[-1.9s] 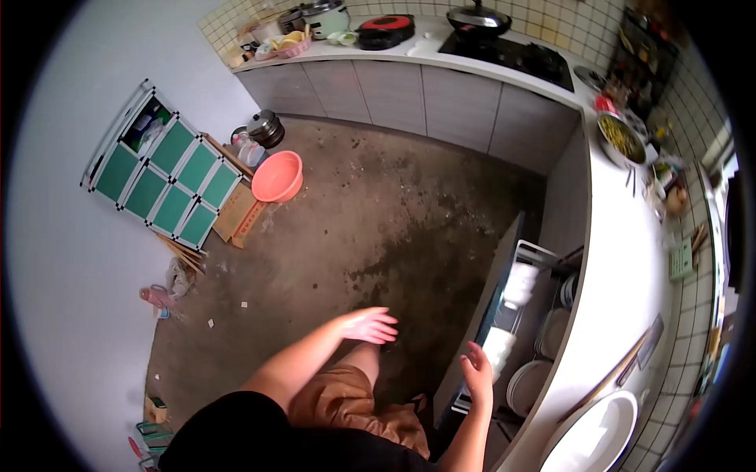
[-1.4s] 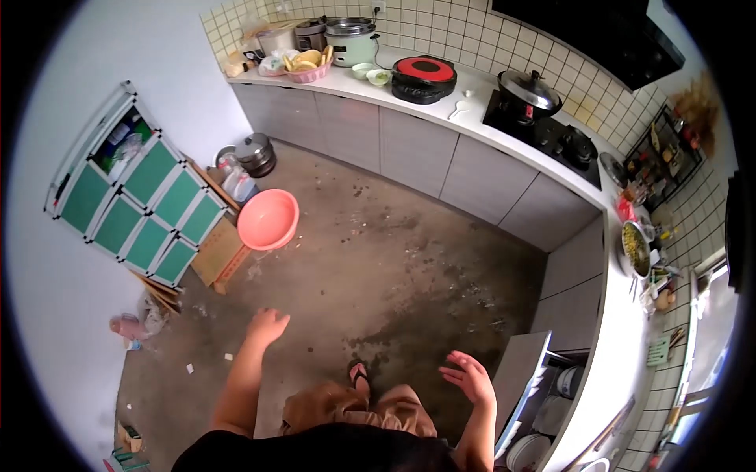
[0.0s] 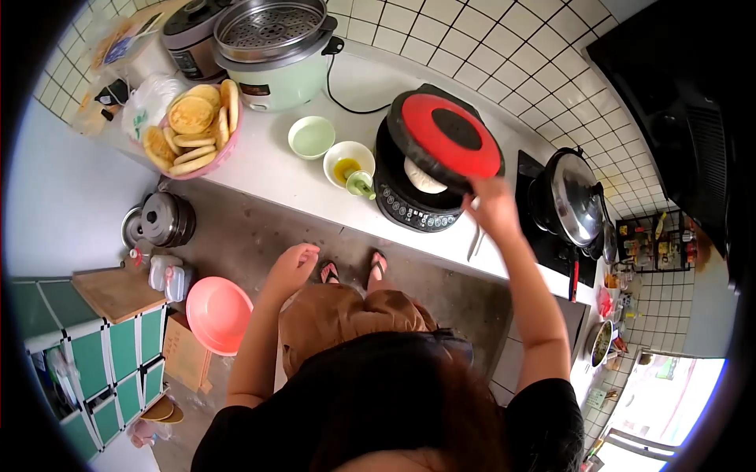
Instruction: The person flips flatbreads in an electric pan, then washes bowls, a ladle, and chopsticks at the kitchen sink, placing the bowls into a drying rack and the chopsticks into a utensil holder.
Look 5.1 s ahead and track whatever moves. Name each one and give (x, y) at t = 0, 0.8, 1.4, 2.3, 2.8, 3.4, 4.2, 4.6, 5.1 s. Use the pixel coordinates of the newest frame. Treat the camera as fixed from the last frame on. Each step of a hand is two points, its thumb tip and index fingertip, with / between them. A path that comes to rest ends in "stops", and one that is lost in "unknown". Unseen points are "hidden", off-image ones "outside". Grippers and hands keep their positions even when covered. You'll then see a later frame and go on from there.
red and black electric pan lid: (455, 131) (480, 55) (484, 68) stops
white plastic rice paddle: (477, 240) (477, 240) (477, 240) (507, 197) (461, 171) (433, 164) (424, 146) (468, 161) (478, 165)
large flatbread: (424, 177) (424, 177) (424, 177) (424, 177) (419, 168) (408, 146) (413, 128) (458, 135) (462, 163)
left hand: (314, 256)/(316, 251) (316, 243)/(316, 238) (345, 218)/(346, 216) (352, 228)/(354, 226) (345, 235)/(345, 233) (333, 241)/(334, 237) (328, 236)/(331, 232) (321, 231)/(323, 229) (336, 220)/(338, 218)
right hand: (471, 196)/(474, 180) outside (487, 238)/(497, 244) (519, 228)/(517, 231) (486, 183)/(484, 181) (457, 176)/(452, 177) (436, 158)/(429, 155) (482, 179)/(476, 173) (497, 198)/(496, 189)

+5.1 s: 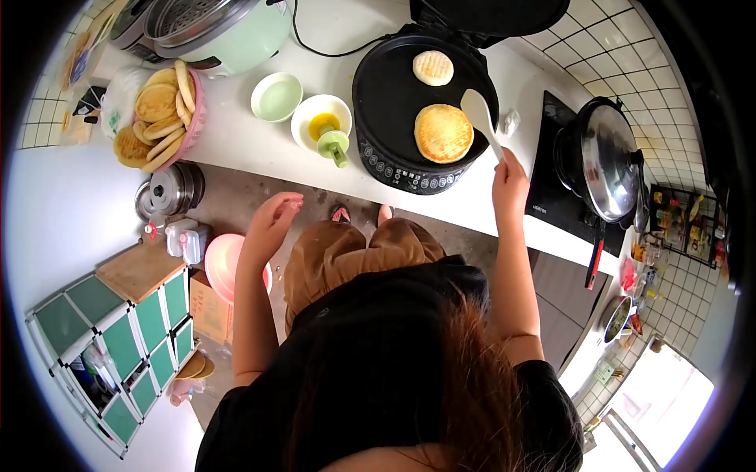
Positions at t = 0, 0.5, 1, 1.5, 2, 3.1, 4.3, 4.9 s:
red and black electric pan lid: (490, 9) (490, 9) (490, 9) (490, 9) (490, 9) (490, 9) hidden (440, 92)
white plastic rice paddle: (481, 118) (467, 88) (429, 66) (471, 73) (480, 137) (530, 133) hidden (532, 205)
small flatbread: (432, 68) (432, 67) (406, 51) (435, 73) (435, 73) (435, 73) (435, 73) hidden
left hand: (294, 205)/(300, 199) (283, 220)/(287, 212) (278, 228)/(284, 221) (281, 216)/(286, 209) (280, 220)/(285, 214) outside unknown
right hand: (505, 163)/(505, 149) (497, 110)/(491, 105) (452, 87)/(447, 80) (497, 111)/(495, 101) (494, 165)/(494, 167) (529, 174)/(520, 168) unknown

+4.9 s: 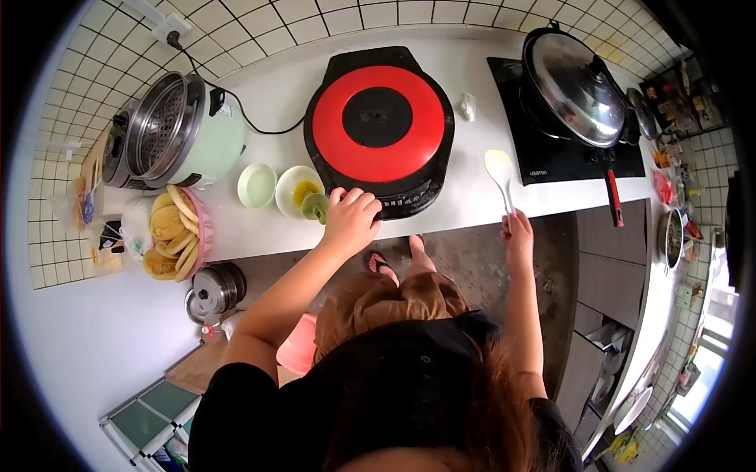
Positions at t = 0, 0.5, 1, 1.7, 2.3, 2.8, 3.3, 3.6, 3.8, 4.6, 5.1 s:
white plastic rice paddle: (501, 176) (471, 166) (508, 206) hidden hidden hidden hidden hidden hidden hidden hidden
left hand: (377, 220)/(375, 213) (381, 226)/(378, 208) (484, 310)/(487, 301) (588, 408)/(587, 404) (592, 439)/(590, 438) outside (600, 448)/(599, 445) (595, 435)/(596, 432) (592, 430)/(591, 428) (618, 432)/(614, 431) (617, 426)/(614, 428)
right hand: (512, 214)/(506, 210) (471, 194)/(470, 187) (507, 290)/(515, 275) (549, 454)/(550, 449) outside outside outside (592, 461)/(593, 459) (606, 451)/(607, 449) (620, 432)/(622, 431) (615, 438)/(614, 436)

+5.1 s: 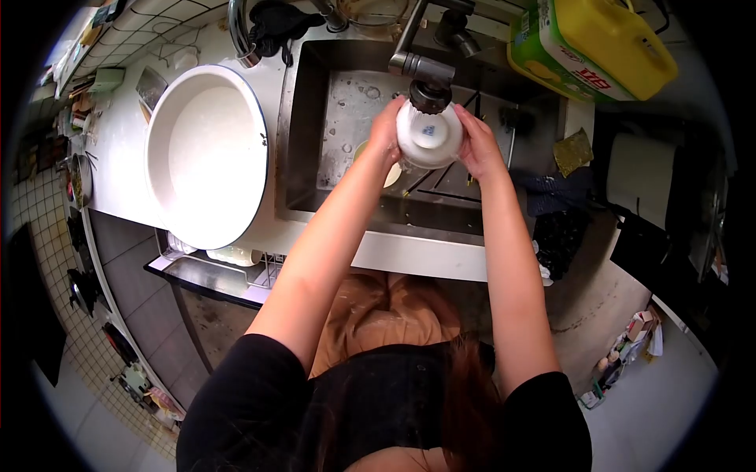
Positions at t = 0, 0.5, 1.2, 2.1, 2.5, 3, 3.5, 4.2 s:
white ceramic bowl: (429, 132) (398, 104) (439, 135) (376, 123) (358, 143) (342, 194) (329, 224) (336, 232)
cream ceramic bowl: (380, 168) (380, 168) (380, 168) (380, 168) (380, 168) (367, 141) (368, 134) (397, 147)
left hand: (399, 97)/(416, 102) (381, 122)/(375, 108) (422, 116)/(432, 131) (358, 145)/(372, 107) (340, 162)/(334, 136) (305, 196)/(329, 192) (295, 229)/(314, 222) (303, 236)/(321, 228)
right hand: (460, 107)/(445, 111) (419, 89)/(418, 87) (421, 141)/(428, 141) (422, 125)/(422, 123) (402, 147)/(403, 140) (401, 142)/(400, 138) (405, 138)/(395, 134) (439, 128)/(406, 127)

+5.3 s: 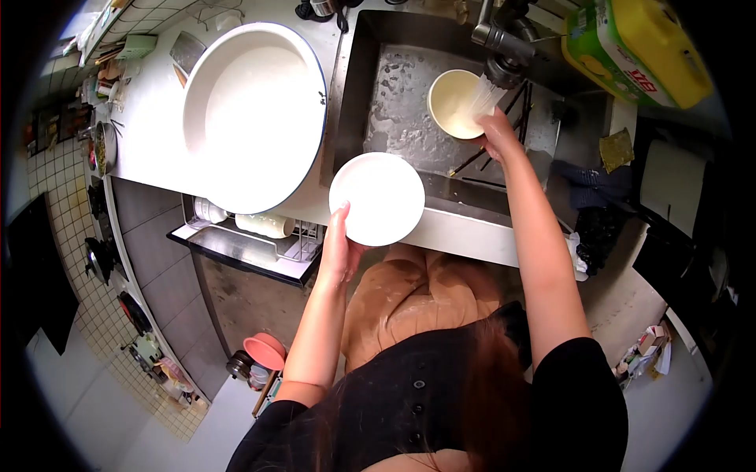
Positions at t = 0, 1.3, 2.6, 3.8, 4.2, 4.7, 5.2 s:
white ceramic bowl: (377, 199) (380, 215) (414, 184) (231, 204) (238, 199) (237, 200) (224, 206)
cream ceramic bowl: (461, 104) (489, 116) (518, 126) (264, 278) (257, 273) (245, 274) (253, 240)
left hand: (344, 201)/(359, 195) (347, 222)/(358, 211) (387, 205)/(396, 183) (224, 219)/(233, 210) (233, 209)/(240, 206) (234, 209)/(242, 204) (214, 220)/(227, 216)
right hand: (469, 114)/(467, 103) (504, 115)/(503, 90) (557, 123)/(538, 86) (298, 271)/(316, 256) (282, 276)/(305, 263) (267, 275)/(288, 263) (267, 226)/(285, 220)

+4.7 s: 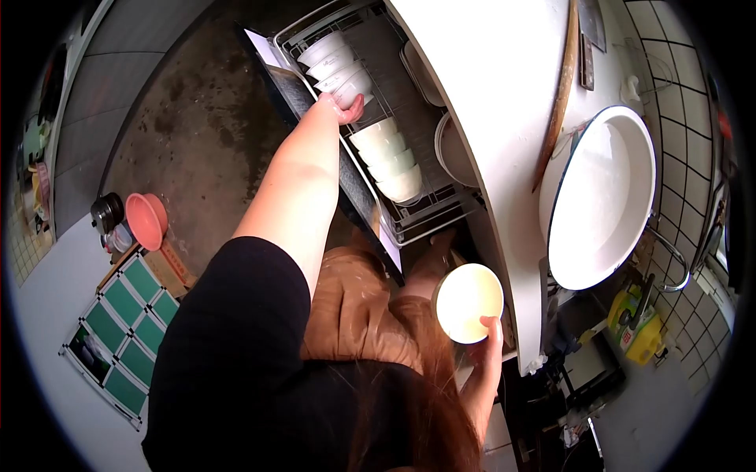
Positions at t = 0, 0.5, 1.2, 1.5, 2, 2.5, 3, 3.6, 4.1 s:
cream ceramic bowl: (469, 303) (435, 223) (423, 200) (421, 194) (411, 194) (467, 223) hidden hidden hidden
pull-out dish rack drawer: (352, 142) (352, 142) (352, 142) (352, 142) (355, 146) (391, 142) (433, 142) hidden hidden
metal ladle: (562, 296) (562, 296) (562, 296) (562, 296) (562, 296) (562, 296) (562, 296) (549, 280) (594, 334)
left hand: (339, 94)/(362, 105) (341, 96)/(349, 106) (324, 198)/(316, 182) (344, 203)/(332, 188) (349, 208)/(325, 185) (371, 191)/(347, 167) (406, 180)/(402, 167) (542, 349)/(536, 345) (581, 319)/(598, 312)
right hand: (484, 318)/(477, 300) (450, 218)/(455, 221) (427, 185)/(443, 194) (426, 180)/(443, 192) (410, 182)/(429, 190) (451, 264)/(449, 253) (556, 335)/(551, 330) (546, 293)/(543, 290) (594, 348)/(586, 348)

